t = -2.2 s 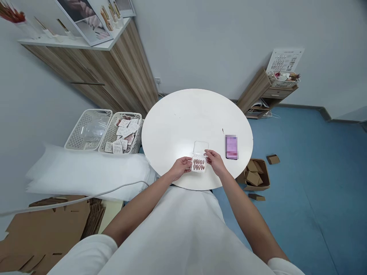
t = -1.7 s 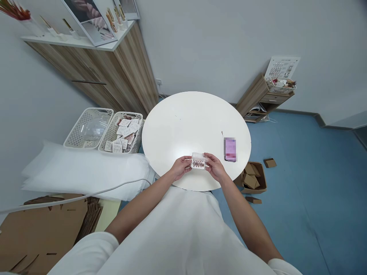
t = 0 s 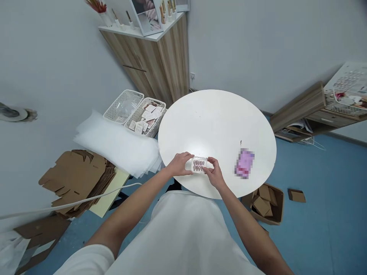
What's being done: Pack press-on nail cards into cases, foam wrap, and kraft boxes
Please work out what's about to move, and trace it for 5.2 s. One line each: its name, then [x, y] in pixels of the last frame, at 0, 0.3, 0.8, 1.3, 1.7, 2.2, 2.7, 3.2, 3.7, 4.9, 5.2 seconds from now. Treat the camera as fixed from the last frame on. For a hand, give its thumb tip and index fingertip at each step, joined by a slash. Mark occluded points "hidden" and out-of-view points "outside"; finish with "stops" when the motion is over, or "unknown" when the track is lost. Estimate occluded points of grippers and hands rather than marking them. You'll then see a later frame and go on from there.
clear plastic case of press-on nails: [199, 165] [184, 153] [169, 132] [169, 127] stops
white foam wrap sheet: [118, 145] [118, 145] [118, 145] [118, 145] [118, 145] [118, 145] [118, 145] [118, 145] [113, 140] [141, 149] [188, 144]
left hand: [193, 174]/[197, 158] [178, 160]/[182, 146] [163, 136]/[167, 126] [163, 134]/[166, 125] [163, 134]/[165, 125] [162, 138]/[158, 127] [153, 169]/[150, 162] [130, 163]/[130, 157] [134, 159]/[131, 152] [164, 167]/[164, 155] [184, 159]/[185, 151]
right hand: [204, 168]/[208, 159] [186, 162]/[187, 150] [170, 139]/[173, 129] [170, 133]/[172, 126] [169, 133]/[173, 123] [172, 138]/[179, 129] [166, 159]/[166, 156] [137, 160]/[133, 155] [129, 152]/[131, 149] [154, 141]/[156, 138] [205, 148]/[208, 148]

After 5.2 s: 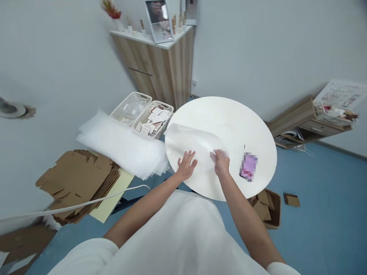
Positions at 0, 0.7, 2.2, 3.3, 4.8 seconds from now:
clear plastic case of press-on nails: [176, 129] [176, 129] [176, 130] [210, 162] [210, 166]
white foam wrap sheet: [197, 147] [215, 157] [211, 160] stops
left hand: [196, 161]/[195, 153] [205, 177]/[208, 162] [172, 133]/[170, 129] [201, 162]/[205, 162] [200, 171]/[198, 172]
right hand: [216, 151]/[217, 151] [227, 174]/[231, 165] [183, 138]/[187, 130] [213, 170]/[216, 160] [214, 185]/[215, 182]

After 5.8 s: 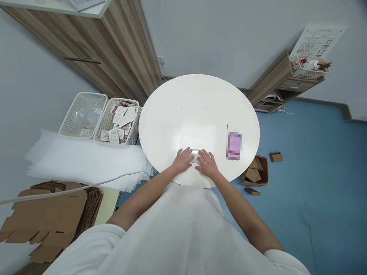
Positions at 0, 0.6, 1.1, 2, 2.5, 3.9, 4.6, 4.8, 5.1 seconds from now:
white foam wrap sheet: [197, 144] [196, 153] [197, 148] [195, 152] [196, 157] [193, 150] [189, 148] stops
left hand: [191, 164]/[193, 159] [191, 170]/[192, 167] [192, 159]/[193, 158] [191, 152]/[191, 142] [194, 165]/[196, 156] [194, 171]/[196, 165] [184, 155]/[180, 152] [183, 154]/[179, 152] [185, 155]/[182, 155]
right hand: [198, 165]/[199, 160] [196, 171]/[196, 168] [198, 160]/[198, 156] [202, 154]/[204, 146] [208, 160]/[217, 156] [198, 162]/[197, 154] [198, 160]/[195, 151] stops

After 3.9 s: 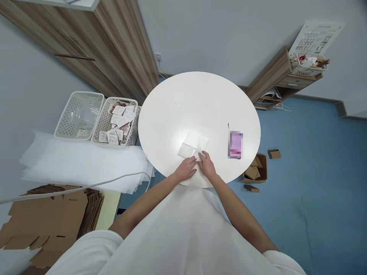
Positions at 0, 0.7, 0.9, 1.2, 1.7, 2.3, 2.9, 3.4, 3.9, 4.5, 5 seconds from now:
white foam wrap sheet: [194, 150] [191, 148] [191, 147] [192, 148] [196, 146] [195, 147] [196, 149] [192, 162] [193, 156] stops
left hand: [196, 170]/[198, 165] [186, 155]/[181, 152] [185, 154]/[180, 152] [187, 155]/[184, 155] [197, 160]/[198, 157] [198, 165]/[198, 155] [193, 166]/[197, 153] [185, 172]/[192, 166] [188, 159]/[188, 155] [187, 154]/[184, 150] [188, 156]/[190, 153]
right hand: [200, 162]/[199, 154] [200, 159]/[196, 151] [200, 160]/[196, 151] [200, 160]/[197, 151] [199, 159]/[197, 150] [198, 151]/[200, 150] [202, 163]/[195, 153] [197, 177]/[193, 165] [194, 159]/[195, 159] [200, 156]/[202, 153] [199, 161]/[197, 152]

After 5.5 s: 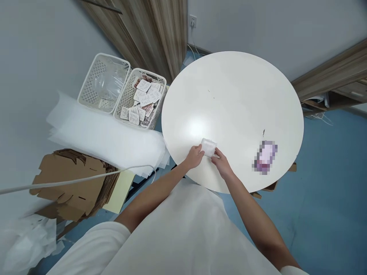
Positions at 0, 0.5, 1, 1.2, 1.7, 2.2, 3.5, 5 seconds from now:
white foam wrap sheet: [208, 147] [175, 112] stops
flat kraft box blank: [70, 182] [70, 182] [70, 182] [70, 182] [70, 182] [70, 182] [72, 184] [103, 175]
left hand: [203, 151]/[202, 145] [174, 120]/[172, 113] [173, 119]/[169, 110] [172, 121]/[168, 111] [167, 161]/[166, 152] [157, 189]/[155, 182] [83, 200]/[92, 197] [105, 205]/[105, 198]

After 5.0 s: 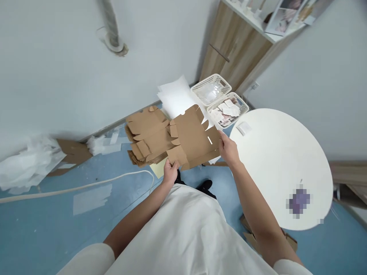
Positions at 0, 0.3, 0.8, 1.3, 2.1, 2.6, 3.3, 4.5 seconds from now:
flat kraft box blank: [194, 139] [239, 149] [265, 172] [264, 168] [263, 166] [264, 167] [262, 166] [257, 167]
left hand: [177, 162]/[175, 157] [214, 166]/[213, 154] [249, 169]/[248, 159] [251, 169]/[249, 155] [247, 171]/[249, 174] [250, 175]/[267, 165] [248, 170]/[244, 150] [250, 165]/[248, 162]
right hand: [221, 141]/[218, 131] [270, 171]/[272, 161] [287, 197]/[288, 189] [279, 191]/[289, 188] [283, 173]/[278, 171] [283, 178]/[277, 175] [258, 186]/[272, 171] [252, 188]/[266, 172]

